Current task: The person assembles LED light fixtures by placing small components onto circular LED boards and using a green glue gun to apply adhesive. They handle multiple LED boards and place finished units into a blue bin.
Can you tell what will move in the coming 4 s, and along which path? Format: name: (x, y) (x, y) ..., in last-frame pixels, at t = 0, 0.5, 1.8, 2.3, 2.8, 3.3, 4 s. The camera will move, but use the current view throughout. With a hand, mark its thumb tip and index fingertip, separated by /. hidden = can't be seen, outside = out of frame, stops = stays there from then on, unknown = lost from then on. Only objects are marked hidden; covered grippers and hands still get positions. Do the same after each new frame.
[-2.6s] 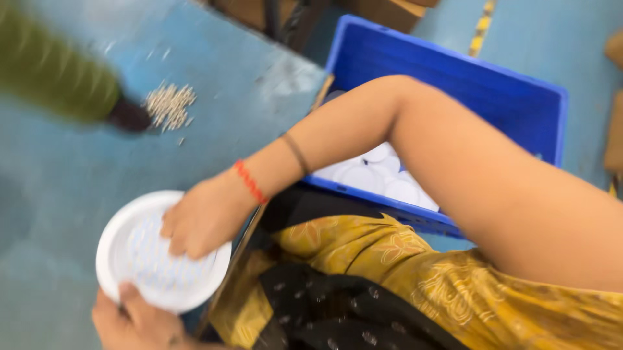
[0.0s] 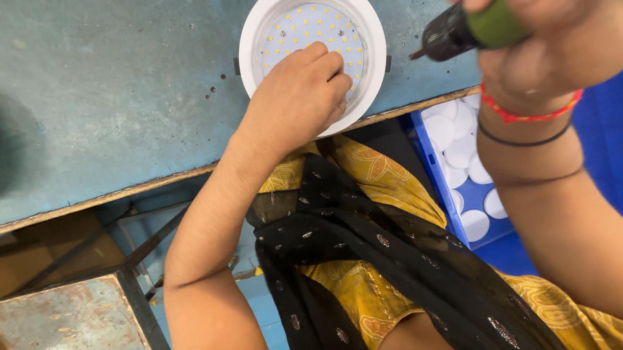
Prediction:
round white LED light fixture: (312, 56) (311, 77) (321, 87) (310, 79) stops
green electric screwdriver: hidden (472, 58) (454, 34) outside outside hidden hidden
left hand: (339, 99)/(338, 92) (335, 100)/(336, 97) (324, 118)/(329, 111) (319, 108)/(312, 104) (293, 117)/(297, 104) (162, 125)/(146, 121) (175, 107)/(165, 104)

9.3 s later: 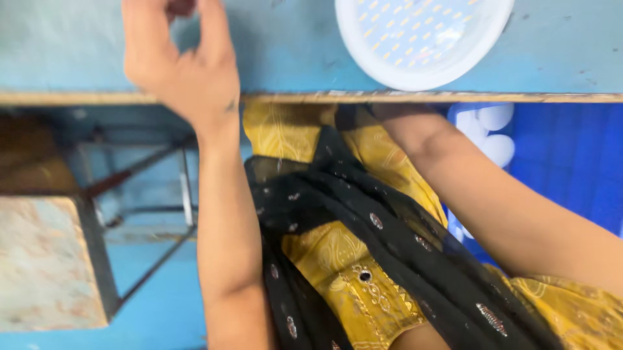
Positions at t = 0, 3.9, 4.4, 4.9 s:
round white LED light fixture: (421, 19) (383, 57) (396, 31) (396, 17)
left hand: outside (384, 45)/(392, 30) (382, 44)/(384, 2) (378, 110)/(375, 1)

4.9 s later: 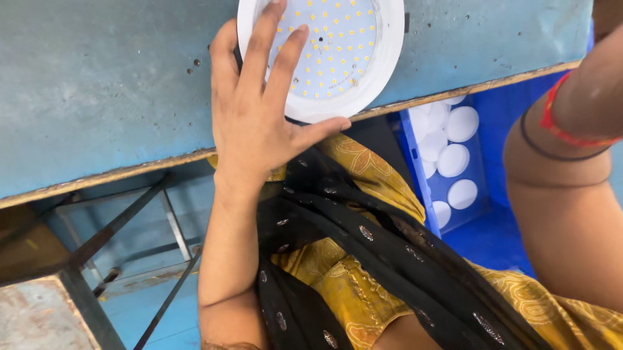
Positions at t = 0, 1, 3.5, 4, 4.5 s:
round white LED light fixture: (322, 41) (330, 31) (325, 68) stops
left hand: (332, 125)/(298, 34) (349, 127)/(298, 17) unknown

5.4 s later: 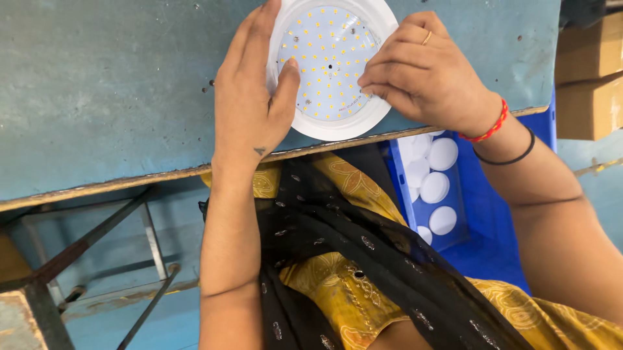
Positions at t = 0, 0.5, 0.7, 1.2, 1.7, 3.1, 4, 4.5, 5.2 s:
left hand: (286, 67)/(271, 9) (280, 67)/(276, 17) (277, 65)/(278, 14) (276, 70)/(278, 20) (277, 67)/(279, 22) (277, 63)/(287, 18) (276, 64)/(288, 20) (278, 64)/(289, 23) (275, 61)/(290, 27)
right hand: (366, 89)/(369, 84) (364, 97)/(368, 91) (376, 98)/(373, 92) (374, 95)/(370, 92) (377, 96)/(374, 90) (381, 96)/(373, 90) (388, 93)/(375, 88) (391, 94)/(374, 90) (388, 98)/(372, 93)

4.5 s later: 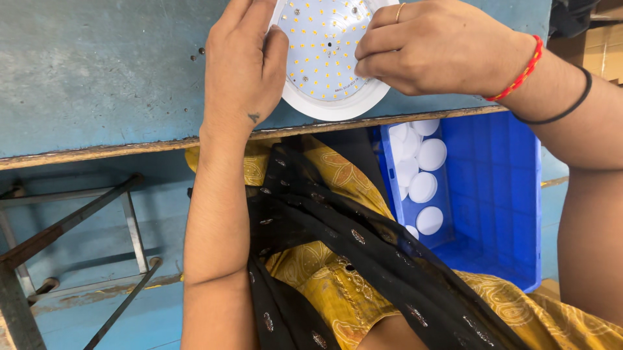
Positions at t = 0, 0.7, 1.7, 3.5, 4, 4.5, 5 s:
round white LED light fixture: (331, 45) (330, 45) (329, 47) (322, 43) (316, 46) stops
green electric screwdriver: hidden hidden hidden (459, 50) (448, 60) (443, 65) (450, 65)
left hand: (269, 34)/outside (267, 31)/outside (272, 28)/outside (347, 84)/(347, 78) (342, 86)/(340, 79) stops
right hand: (384, 71)/(367, 65) (380, 75)/(365, 68) (375, 77)/(363, 74) (476, 12)/(495, 12) (455, 24)/(459, 28) (451, 36)/(483, 23) (446, 36)/(496, 25)

